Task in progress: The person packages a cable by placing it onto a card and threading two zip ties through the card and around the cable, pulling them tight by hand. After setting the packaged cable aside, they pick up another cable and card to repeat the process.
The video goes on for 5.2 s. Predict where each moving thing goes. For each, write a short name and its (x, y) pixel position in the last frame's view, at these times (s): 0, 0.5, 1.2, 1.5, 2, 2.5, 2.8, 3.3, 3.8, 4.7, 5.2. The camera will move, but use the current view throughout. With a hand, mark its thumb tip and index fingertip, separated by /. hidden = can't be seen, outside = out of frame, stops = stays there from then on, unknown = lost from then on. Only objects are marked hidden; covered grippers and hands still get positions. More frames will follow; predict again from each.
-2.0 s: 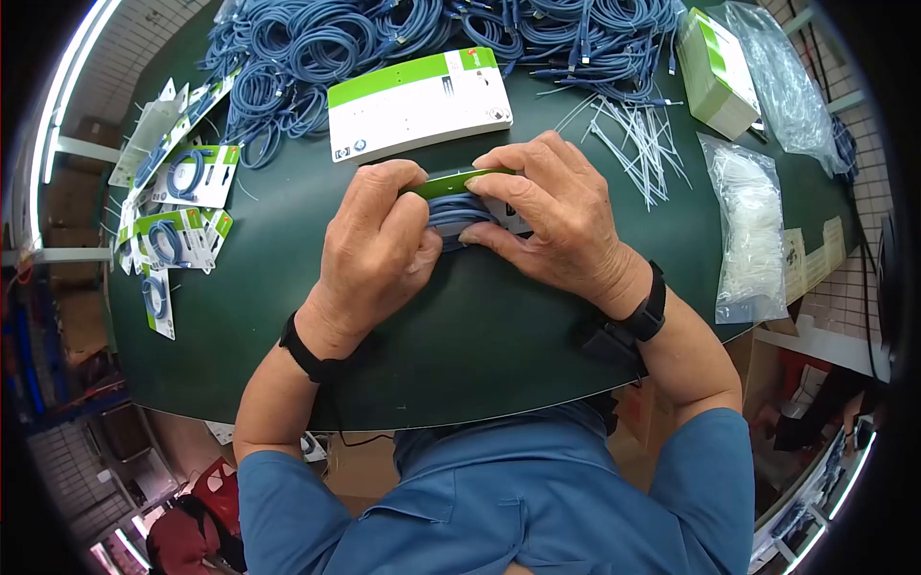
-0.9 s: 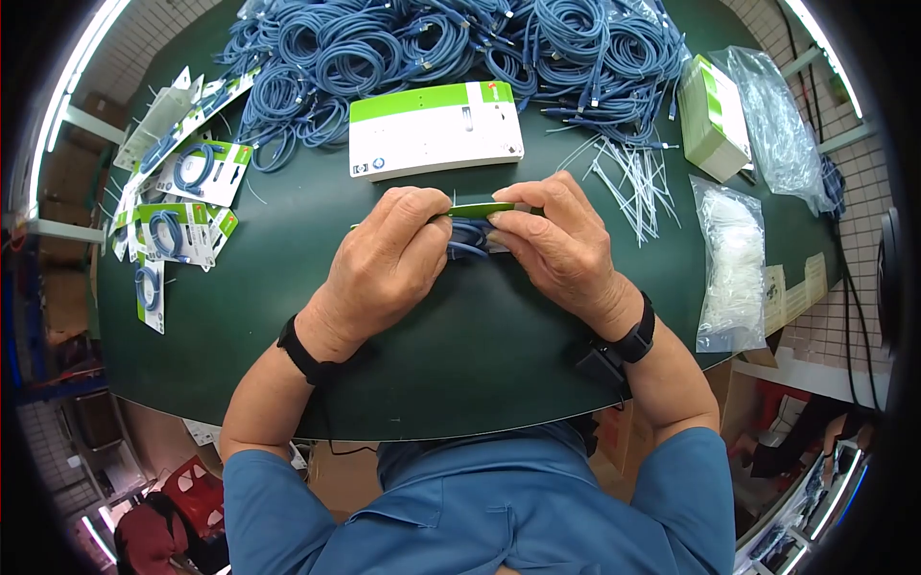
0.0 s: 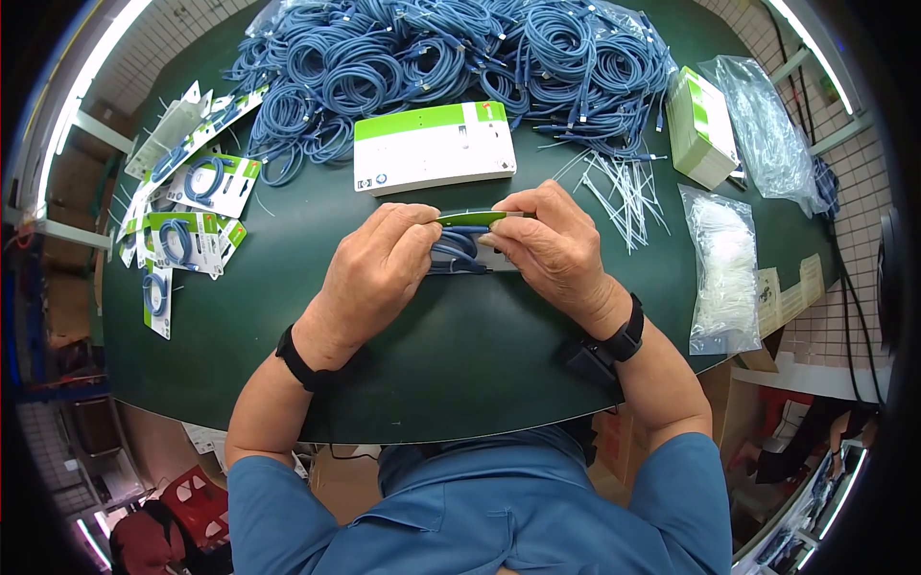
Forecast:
green and white card with coiled blue cable: (460, 243) (453, 242) (448, 244) (446, 243) (450, 238) (454, 240) (466, 238) (479, 240) (499, 258) (523, 277) (519, 279)
white zip tie: hidden hidden hidden hidden hidden hidden hidden hidden (597, 174) (573, 202) (576, 195)
left hand: (418, 244)/(430, 231) (423, 242)/(432, 229) (425, 244)/(435, 231) (426, 244)/(430, 232) (430, 243)/(434, 228) (433, 246)/(441, 229) (436, 250)/(445, 234) (432, 251)/(442, 236) (453, 270)/(471, 254) (486, 285)/(501, 269) (486, 280)/(495, 271)
right hand: (494, 239)/(505, 228) (466, 259)/(481, 234) (469, 251)/(462, 239) (470, 246)/(454, 237) (472, 239)/(462, 228) (473, 250)/(465, 228) (507, 232)/(508, 199) (602, 204)/(610, 201) (599, 181)/(606, 179) (561, 179)/(560, 189) (564, 175)/(572, 182)

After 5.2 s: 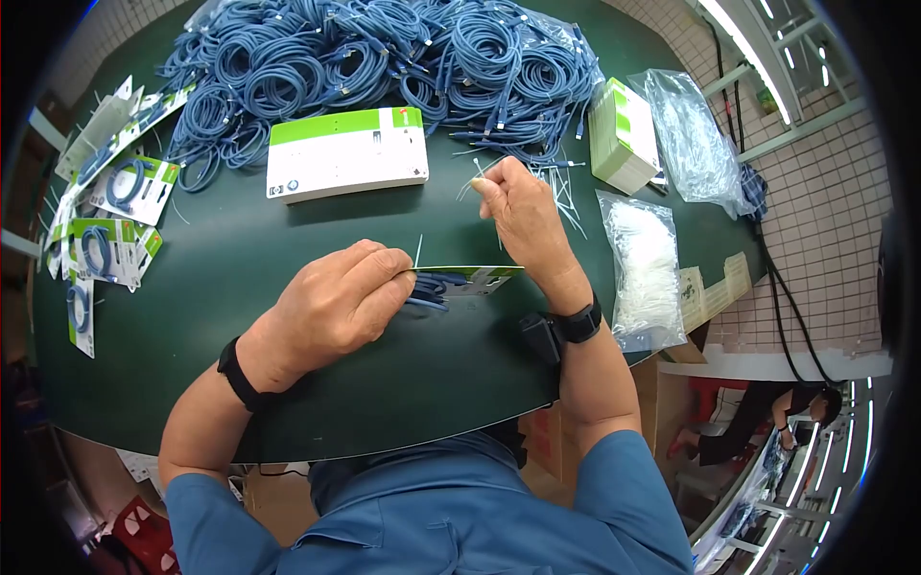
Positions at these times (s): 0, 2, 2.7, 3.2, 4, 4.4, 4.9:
green and white card with coiled blue cable: (429, 286) (443, 292) (443, 293) (442, 298) (439, 299) (437, 291) (388, 288)
white zip tie: (489, 201) (435, 233) (427, 259) (427, 273) (430, 290) (428, 281) (393, 241)
left hand: (395, 288)/(404, 278) (403, 292)/(412, 282) (404, 292)/(414, 285) (400, 298)/(413, 287) (399, 306)/(414, 290) (393, 295)/(407, 285) (370, 270)/(372, 253)
right hand: (478, 181)/(486, 188) (437, 211)/(435, 217) (424, 243)/(429, 249) (419, 262)/(424, 265) (424, 259)/(425, 267) (421, 260)/(416, 257) (410, 269)/(405, 260)

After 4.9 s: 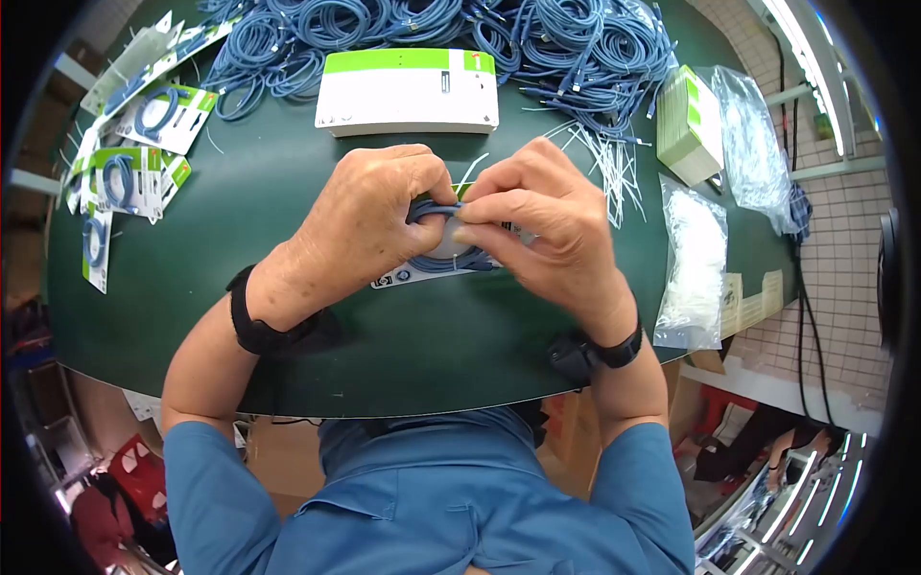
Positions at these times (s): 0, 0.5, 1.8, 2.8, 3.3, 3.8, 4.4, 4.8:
white zip tie: (463, 184) (458, 184) (470, 187) (471, 158) (449, 150) (447, 163) (444, 177) (448, 227)
left hand: (429, 214)/(434, 196) (428, 207)/(434, 191) (440, 214)/(446, 202) (419, 202)/(431, 184) (414, 203)/(426, 185) (419, 209)/(432, 192) stops
right hand: (476, 219)/(476, 207) (470, 209)/(473, 196) (474, 200)/(476, 183) (464, 183)/(462, 157) (449, 146)/(454, 143) unknown

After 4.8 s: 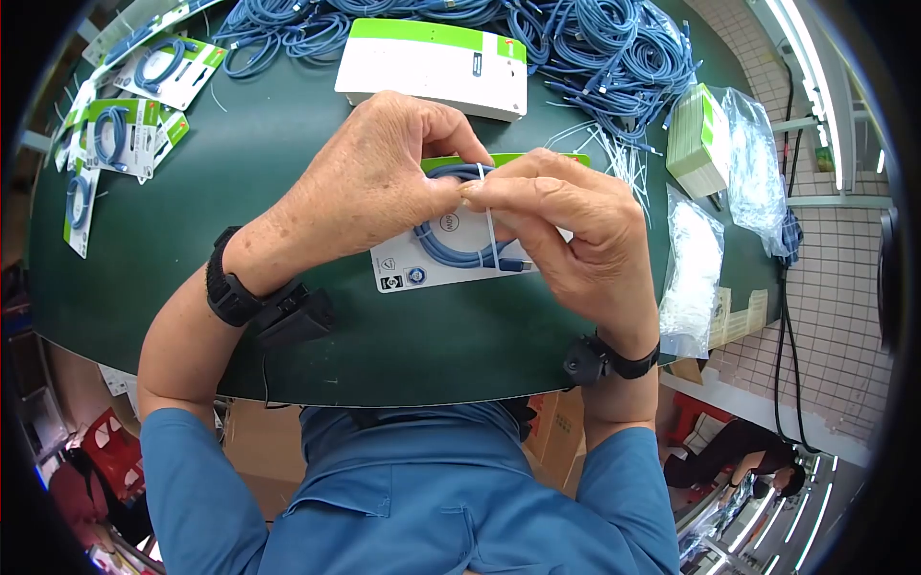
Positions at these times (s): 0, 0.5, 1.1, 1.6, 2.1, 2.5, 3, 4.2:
green and white card with coiled blue cable: (469, 221) (473, 221) (469, 214) (471, 216) (469, 216) (472, 215) (470, 214) (496, 240)
white zip tie: (488, 211) (503, 186) (501, 175) (500, 173) (490, 167) (489, 164) (480, 169) hidden
left hand: (453, 184)/(478, 168) (455, 183)/(482, 168) (448, 173)/(475, 156) (447, 176)/(474, 164) (452, 174)/(477, 162) (454, 180)/(478, 166) (450, 179)/(480, 164) (462, 198)/(501, 171)
right hand: (488, 226)/(471, 195) (505, 225)/(500, 211) (500, 206)/(531, 211) (496, 200)/(526, 207) (489, 190)/(494, 178) (495, 194)/(485, 186) (500, 197)/(492, 195) (395, 215)/(387, 179)

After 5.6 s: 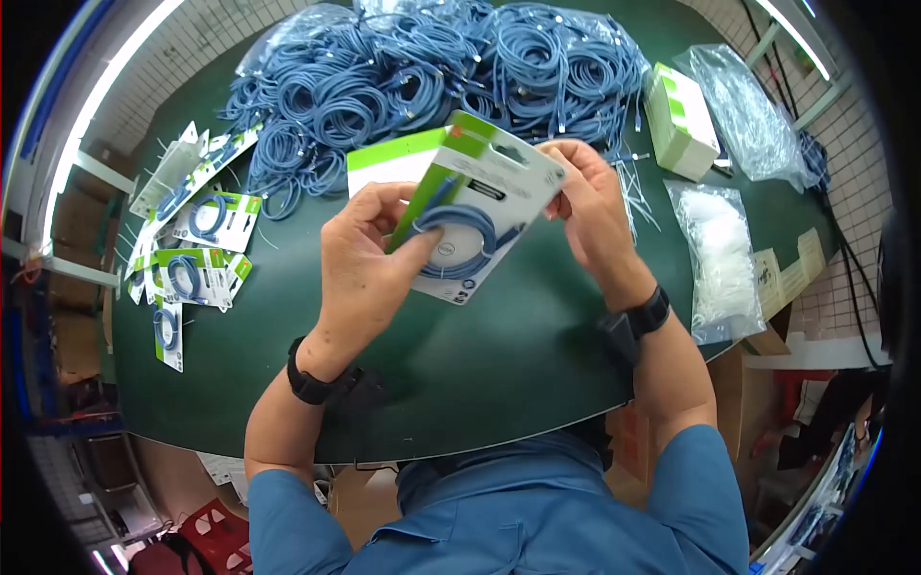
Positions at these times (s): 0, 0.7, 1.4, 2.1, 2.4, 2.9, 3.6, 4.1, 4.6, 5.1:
green and white card with coiled blue cable: (469, 213) (474, 209) (490, 201) (486, 230) (487, 239) (485, 241) (487, 244) (517, 201) stops
left hand: (440, 233)/(432, 195) (442, 219)/(443, 191) (475, 196)/(492, 167) (488, 233)/(497, 215) (488, 238)/(494, 223) (496, 243)/(499, 230) (503, 260)/(505, 248) (509, 257)/(518, 227) (502, 283)/(528, 267) (498, 279)/(520, 267)
right hand: (543, 165)/(529, 157) (493, 215)/(474, 191) (492, 235)/(483, 184) (512, 195)/(478, 204) (510, 197)/(485, 220) (508, 200)/(480, 214) (507, 202)/(479, 215) (555, 161)/(513, 168) (549, 165)/(507, 174) (543, 162)/(517, 172)

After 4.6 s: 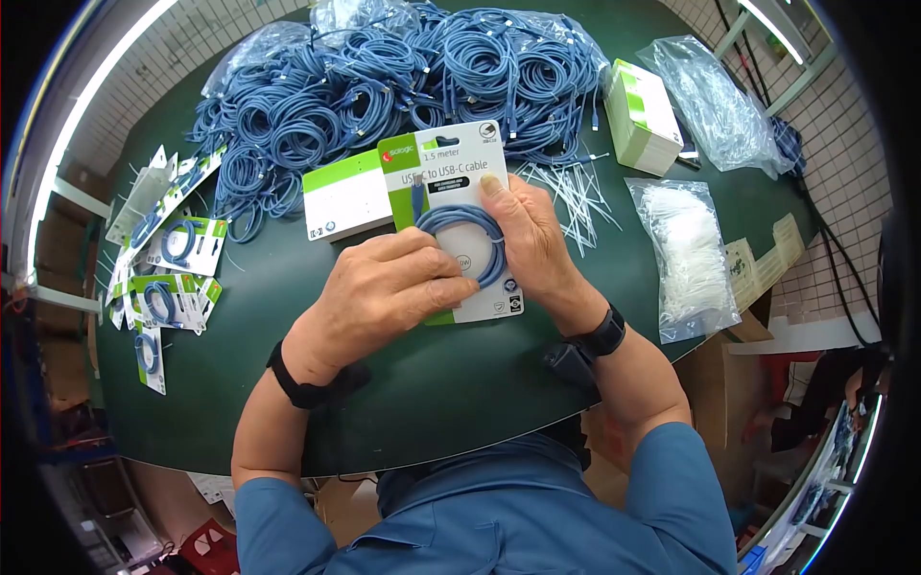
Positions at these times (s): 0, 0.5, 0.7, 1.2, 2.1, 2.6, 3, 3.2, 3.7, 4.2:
green and white card with coiled blue cable: (453, 227) (461, 222) (458, 229) (454, 224) (452, 221) (441, 233) (429, 247) (429, 250) (424, 258) (444, 231)
left hand: (447, 299)/(468, 283) (443, 295)/(464, 282) (434, 297)/(454, 284) (431, 265)/(434, 255) (434, 250)/(410, 212) (420, 249)/(426, 207) (420, 264)/(440, 235) (420, 269)/(440, 246) (432, 263)/(459, 242) (402, 239)/(403, 210)
right hand: (487, 178)/(448, 188) (485, 174)/(462, 184) (481, 179)/(458, 191) (478, 180)/(453, 187) (489, 186)/(458, 184) (476, 192)/(446, 191) (462, 210)/(428, 207) (458, 211)/(425, 208) (453, 218)/(424, 223) (478, 188)/(447, 190)

